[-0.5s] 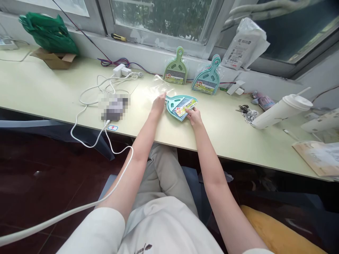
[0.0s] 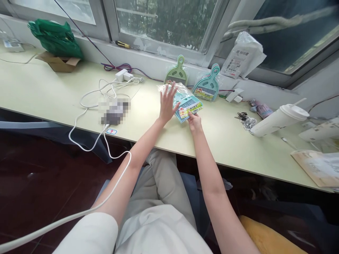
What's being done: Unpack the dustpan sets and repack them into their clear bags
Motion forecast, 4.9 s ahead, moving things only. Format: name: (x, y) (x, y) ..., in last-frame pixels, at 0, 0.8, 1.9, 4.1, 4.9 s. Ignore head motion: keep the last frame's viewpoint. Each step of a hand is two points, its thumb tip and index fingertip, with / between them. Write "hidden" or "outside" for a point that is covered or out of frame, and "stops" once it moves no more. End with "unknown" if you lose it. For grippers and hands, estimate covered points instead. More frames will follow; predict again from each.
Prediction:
teal dustpan and brush set: (185, 104) (194, 98) (195, 104) (184, 106) (202, 97)
clear plastic bag: (176, 93) (190, 91) (194, 106) (184, 107) (202, 97)
left hand: (179, 101)/(176, 90) (189, 107)/(188, 102) (188, 113)/(190, 109) (177, 113)/(176, 110) (193, 110)/(188, 94)
right hand: (188, 112)/(190, 110) (195, 106)/(197, 104) (195, 111)/(198, 111) (196, 108)/(195, 109) (208, 106)/(212, 105)

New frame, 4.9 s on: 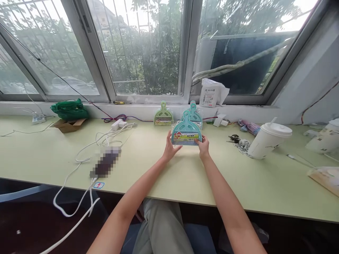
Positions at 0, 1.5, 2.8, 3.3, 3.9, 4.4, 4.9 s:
teal dustpan and brush set: (186, 131) (190, 119) stops
clear plastic bag: (186, 132) (190, 119) stops
green dustpan: (164, 116) (164, 116) (163, 116) (162, 116) (171, 136) (173, 137) (174, 140)
green brush with gray bristles: (164, 117) (164, 117) (163, 117) (162, 117) (172, 137) (174, 138) (174, 140)
colorful label card: (163, 122) (163, 122) (164, 122) (162, 122) (174, 144) (176, 145) (176, 147)
clear plastic bag: (164, 115) (164, 115) (163, 116) (162, 115) (171, 138) stops
left hand: (181, 146)/(172, 132) (180, 124)/(178, 120) (158, 120)/(153, 118) (157, 119)/(156, 118) (169, 145)/(165, 139) (173, 148)/(165, 138) (163, 138)/(162, 141)
right hand: (195, 138)/(199, 136) (196, 123)/(204, 118) (171, 148)/(168, 145) (171, 147)/(170, 144) (173, 151)/(170, 151) (183, 143)/(186, 144) (182, 145)/(186, 144)

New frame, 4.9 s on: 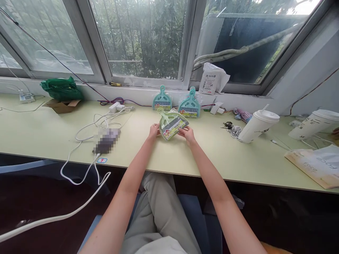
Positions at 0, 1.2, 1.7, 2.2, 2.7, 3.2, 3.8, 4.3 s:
green dustpan: (172, 123) (182, 124) (172, 127) (170, 128) (176, 134) (175, 133) (174, 126) (177, 126)
green brush with gray bristles: (172, 124) (183, 124) (173, 128) (170, 129) (176, 135) (175, 135) (174, 130) (177, 129)
colorful label card: (174, 129) (185, 127) (175, 130) (215, 129) stops
clear plastic bag: (169, 123) (132, 114) (132, 120) stops
left hand: (161, 121)/(160, 125) (144, 118)/(145, 119) (166, 123)/(166, 125) (162, 121)/(163, 125) (171, 126)/(171, 131) (171, 126)/(172, 129) (171, 125)/(170, 121) (170, 126)/(174, 119)
right hand: (179, 128)/(183, 127) (190, 128)/(193, 126) (179, 130)/(181, 129) (192, 126)/(191, 127) (185, 128)/(180, 128) (183, 128)/(177, 130) (175, 127)/(176, 123) (179, 124)/(180, 126)

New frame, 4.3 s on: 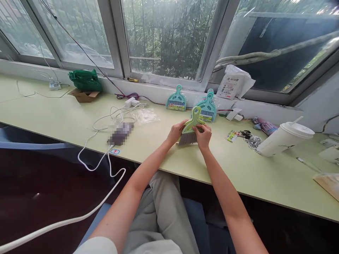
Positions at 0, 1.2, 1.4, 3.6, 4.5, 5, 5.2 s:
green dustpan: (192, 127) (179, 134) (184, 138) (178, 126) (181, 126) stops
green brush with gray bristles: (191, 131) (206, 144) (197, 141) (179, 127) (181, 128) (182, 125) (182, 125)
colorful label card: (232, 136) (232, 136) (232, 136) (230, 133) (202, 130) (185, 129) (185, 129)
left hand: (185, 126)/(189, 120) (168, 127)/(168, 128) (178, 131)/(177, 134) (170, 118)/(175, 120) (177, 124)/(176, 122) (183, 128)/(179, 122) (182, 130)/(178, 122)
right hand: (195, 125)/(195, 127) (203, 136)/(206, 137) (194, 132)/(196, 133) (221, 136)/(217, 132) (203, 130)/(202, 129) (183, 133)/(184, 128) (185, 132)/(188, 127)

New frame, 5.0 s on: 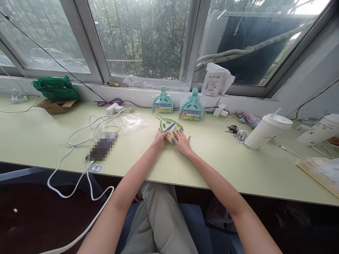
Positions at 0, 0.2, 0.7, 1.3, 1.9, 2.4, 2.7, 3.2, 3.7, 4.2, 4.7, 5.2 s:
green dustpan: (169, 128) (169, 129) (177, 127) (183, 128) (183, 128) (176, 135) (178, 135) (174, 135) (175, 130) (176, 124) (180, 120) (183, 119)
green brush with gray bristles: (170, 128) (170, 129) (178, 127) (183, 127) (183, 128) (176, 135) (179, 135) (174, 134) (175, 129) (176, 123) (181, 120) (183, 119)
colorful label card: (173, 133) (172, 134) (180, 132) (186, 131) (186, 131) (180, 137) (182, 136) (177, 137) (177, 133) (178, 129) (184, 125) (186, 124)
clear plastic bag: (131, 123) (131, 123) (131, 123) (157, 131) (152, 131) (142, 130) (141, 129) (157, 120) (164, 120) (169, 113) (178, 113) (181, 110)
left hand: (171, 132)/(166, 126) (170, 134)/(166, 126) (164, 125)/(165, 124) (155, 132)/(152, 128) (160, 135)/(162, 138) (155, 134)/(155, 132) (149, 137)/(153, 132) (161, 129)/(163, 128) (168, 127)/(165, 117) (162, 122)/(149, 114) (176, 127)/(179, 124) (173, 129)/(165, 116)
right hand: (172, 137)/(172, 131) (173, 136)/(176, 130) (182, 133)/(185, 130) (188, 132)/(191, 129) (189, 132)/(192, 129) (184, 136)/(185, 132) (186, 136)/(187, 132) (180, 136)/(180, 132) (179, 134)/(180, 131) (182, 131)/(182, 128) (185, 129)/(187, 125) (186, 128)/(188, 125)

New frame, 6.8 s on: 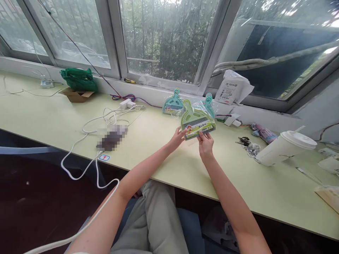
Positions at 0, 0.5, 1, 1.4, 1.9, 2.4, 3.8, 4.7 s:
green dustpan: (197, 121) (196, 121) (192, 126) (182, 127) (181, 130) (179, 130) (179, 129) (186, 129)
green brush with gray bristles: (197, 121) (196, 122) (193, 126) (182, 127) (181, 129) (180, 129) (180, 129) (186, 129)
colorful label card: (200, 128) (199, 129) (194, 130) (183, 129) (181, 132) (180, 132) (179, 131) (187, 133)
clear plastic bag: (198, 116) (196, 124) (193, 129) (182, 129) (181, 131) (180, 130) (180, 130) (186, 129)
left hand: (187, 129)/(188, 125) (188, 131)/(189, 128) (189, 133)/(187, 130) (176, 130)/(178, 129) (174, 129)/(176, 129) (173, 126)/(176, 128) (170, 128)/(171, 127) (181, 135)/(180, 126)
right hand: (200, 131)/(202, 128) (198, 132)/(202, 131) (197, 132)/(197, 134) (191, 140)/(186, 137) (192, 139)/(191, 142) (194, 137)/(193, 139) (193, 136)/(197, 138) (198, 135)/(201, 133)

